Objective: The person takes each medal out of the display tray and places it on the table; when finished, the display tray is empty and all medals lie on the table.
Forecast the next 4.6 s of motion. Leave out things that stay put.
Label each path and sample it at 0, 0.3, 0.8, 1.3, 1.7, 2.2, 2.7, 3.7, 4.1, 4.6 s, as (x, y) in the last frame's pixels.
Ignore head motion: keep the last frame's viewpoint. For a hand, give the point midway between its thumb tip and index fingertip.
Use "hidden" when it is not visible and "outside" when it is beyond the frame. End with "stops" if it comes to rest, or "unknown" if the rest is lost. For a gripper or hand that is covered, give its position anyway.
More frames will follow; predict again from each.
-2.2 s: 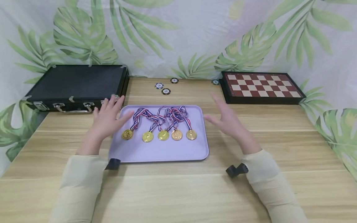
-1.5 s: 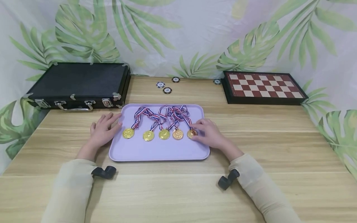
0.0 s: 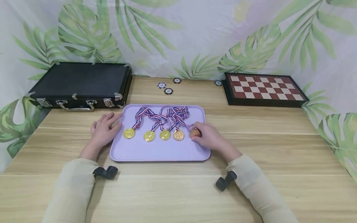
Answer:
bronze medal with striped ribbon: (195, 133) (195, 131) (203, 115) (239, 77) (231, 81) (216, 120) (213, 135) stops
right hand: (185, 134) (185, 130) (196, 114) (231, 76) (225, 79) (210, 119) (206, 135) (185, 129) (171, 134) (171, 135)

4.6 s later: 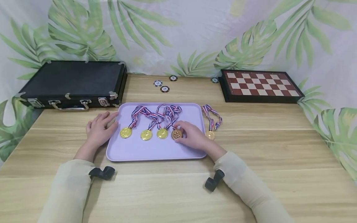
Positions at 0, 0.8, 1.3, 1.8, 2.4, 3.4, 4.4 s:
bronze medal with striped ribbon: (177, 134) (216, 106) (240, 88) (235, 99) (226, 132) stops
right hand: (168, 133) (207, 106) (231, 87) (226, 100) (217, 131) (183, 128) (156, 137)

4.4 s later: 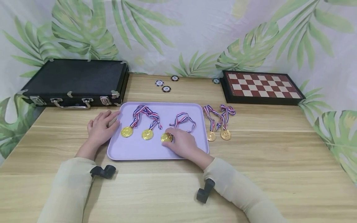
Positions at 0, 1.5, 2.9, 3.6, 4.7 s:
gold medal with striped ribbon: (167, 138) (248, 87) (239, 133) stops
right hand: (158, 137) (241, 86) (229, 132) (205, 113) (140, 135)

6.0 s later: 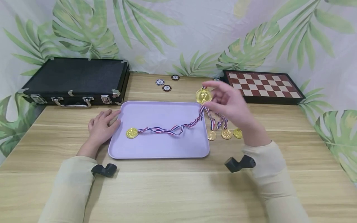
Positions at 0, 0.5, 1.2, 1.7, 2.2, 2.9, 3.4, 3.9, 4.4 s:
gold medal with striped ribbon: (204, 97) (263, 82) (255, 101) (251, 131) stops
right hand: (198, 95) (254, 80) (247, 99) (243, 129) (243, 131) (177, 115) (129, 132) (126, 131) (129, 133)

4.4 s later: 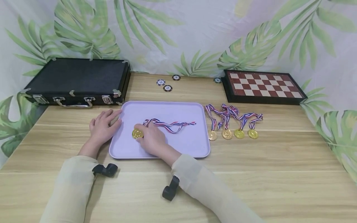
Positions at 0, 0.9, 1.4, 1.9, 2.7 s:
gold medal with striped ribbon: (138, 134) (185, 122) (239, 102) (280, 85) hidden
right hand: (130, 133) (179, 118) (234, 102) (274, 85) unknown

